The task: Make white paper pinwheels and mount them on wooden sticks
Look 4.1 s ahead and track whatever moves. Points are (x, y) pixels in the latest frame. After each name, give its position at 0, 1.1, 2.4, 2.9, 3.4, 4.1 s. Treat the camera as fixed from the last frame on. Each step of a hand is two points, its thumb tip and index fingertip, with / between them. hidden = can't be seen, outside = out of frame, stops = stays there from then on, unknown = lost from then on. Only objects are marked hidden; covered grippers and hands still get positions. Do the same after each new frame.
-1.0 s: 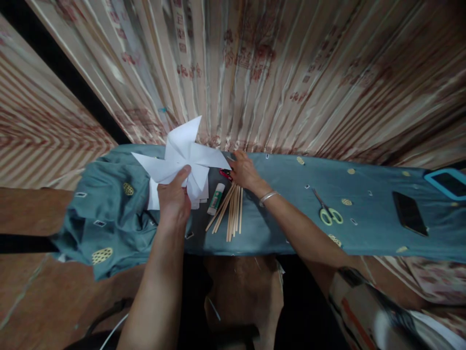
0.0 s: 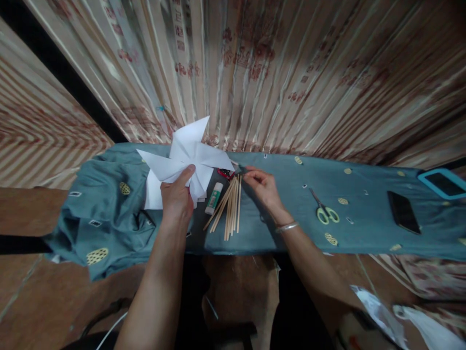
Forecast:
white paper pinwheel: (188, 160) (253, 168) (197, 160) (232, 165) (245, 168) (251, 171)
left hand: (197, 166)/(185, 161) (261, 170)/(249, 161) (204, 165)/(190, 162) (239, 171)/(228, 164) (252, 173)/(241, 170) (257, 174)/(247, 166)
right hand: (243, 177)/(242, 178) (281, 205)/(281, 202) (254, 179)/(249, 176) (283, 202)/(282, 202) (283, 203)/(282, 204) (290, 209)/(286, 208)

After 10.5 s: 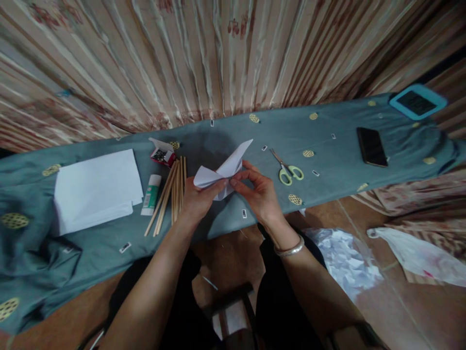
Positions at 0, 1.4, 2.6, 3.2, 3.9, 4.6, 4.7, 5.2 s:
right hand: (230, 181)/(233, 183) (231, 185)/(241, 158) (228, 185)/(237, 167) (227, 185)/(235, 168) (227, 186)/(234, 170) stops

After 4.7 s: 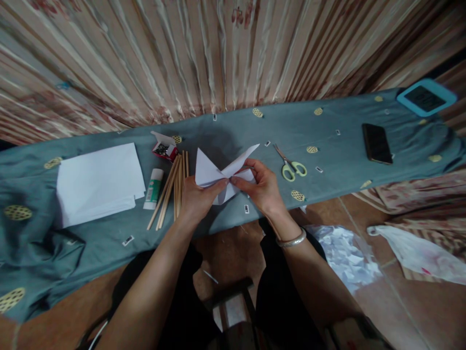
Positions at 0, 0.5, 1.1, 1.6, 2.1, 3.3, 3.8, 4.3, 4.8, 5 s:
white paper pinwheel: (226, 177) (225, 177) (226, 178) (224, 190) (232, 186) (234, 193) (235, 193) (238, 213) (264, 209) (268, 214)
small metal thumbtack: (229, 180) (229, 180) (229, 181) (228, 190) (235, 186) hidden hidden hidden hidden hidden
wooden stick: (163, 193) (163, 193) (163, 193) (163, 193) (163, 193) hidden (167, 193) (199, 199) (224, 202) (226, 205)
left hand: (226, 180)/(219, 176) (228, 181)/(219, 174) (229, 184)/(222, 179) (228, 194)/(223, 189) (202, 187)/(202, 180) (167, 174)/(171, 175) (164, 174)/(167, 174) (206, 197)/(208, 194) (228, 201)/(235, 201) (233, 202)/(238, 200)
right hand: (229, 179)/(237, 166) (230, 180)/(237, 168) (229, 182)/(235, 171) (227, 190)/(234, 180) (234, 188)/(242, 177) (239, 195)/(245, 185) (241, 194)/(247, 185) (250, 212)/(249, 199) (273, 209)/(270, 195) (278, 211)/(276, 198)

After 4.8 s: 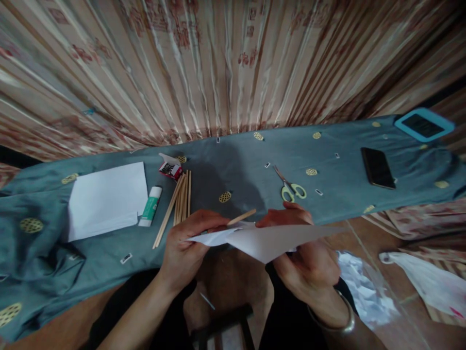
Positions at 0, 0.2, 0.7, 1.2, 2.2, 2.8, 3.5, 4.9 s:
white paper pinwheel: (258, 238) (261, 244) (263, 250) (261, 247) (259, 269) (232, 248) (236, 248) (241, 252)
wooden stick: (221, 227) (223, 230) (223, 233) (223, 231) (203, 210) (204, 224) (204, 224) (215, 225)
left hand: (225, 227)/(232, 226) (230, 228)/(234, 226) (229, 230)/(236, 228) (230, 230)/(237, 230) (223, 209)/(218, 198) (221, 221)/(225, 214) (216, 222)/(221, 215) (221, 226)/(228, 220)
right hand: (268, 237)/(263, 226) (273, 240)/(268, 230) (274, 242)/(264, 229) (272, 239)/(266, 226) (272, 258)/(269, 253) (258, 236)/(255, 231) (254, 238)/(252, 226) (262, 242)/(253, 239)

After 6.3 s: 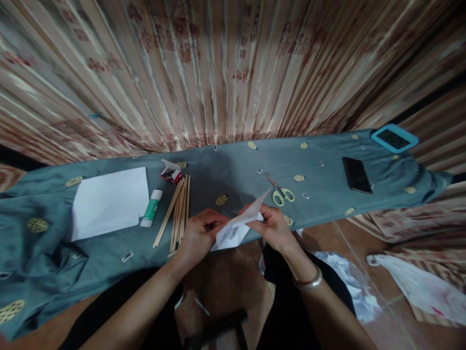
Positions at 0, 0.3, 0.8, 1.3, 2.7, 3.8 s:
white paper pinwheel: (239, 225) (238, 226) (237, 224) (255, 207) (235, 170) (236, 170)
wooden stick: hidden hidden hidden (224, 221) (228, 207) (229, 210)
left hand: (228, 225)/(230, 225) (229, 227)/(230, 227) (237, 227)/(231, 225) (226, 224)/(227, 222) (232, 214)/(228, 208) (234, 216)/(231, 210)
right hand: (242, 222)/(241, 218) (241, 220)/(240, 217) (242, 216)/(239, 214) (260, 205)/(261, 200) (258, 195)/(254, 196) (262, 192)/(258, 194)

